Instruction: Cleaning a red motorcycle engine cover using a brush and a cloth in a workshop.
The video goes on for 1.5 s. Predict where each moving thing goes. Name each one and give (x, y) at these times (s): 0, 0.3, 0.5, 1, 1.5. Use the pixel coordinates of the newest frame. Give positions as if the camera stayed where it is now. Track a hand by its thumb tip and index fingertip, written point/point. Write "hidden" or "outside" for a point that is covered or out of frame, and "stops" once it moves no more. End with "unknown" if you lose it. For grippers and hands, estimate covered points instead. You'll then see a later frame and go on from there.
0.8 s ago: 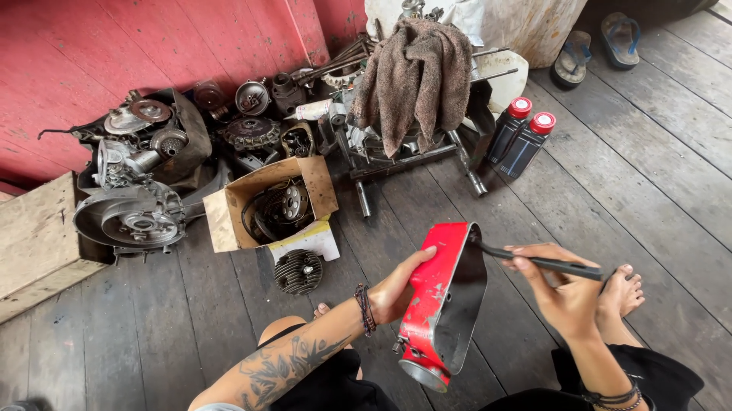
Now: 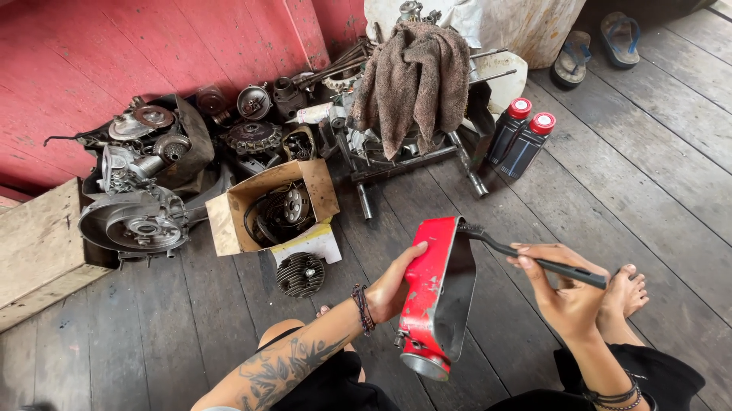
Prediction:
black cleaning brush: (533, 258) (527, 260) (511, 268) (511, 269) (524, 258)
right hand: (519, 261)/(524, 253) (509, 253)/(508, 257) (491, 261)/(489, 265) (495, 273)/(495, 265) (506, 259)/(507, 250)

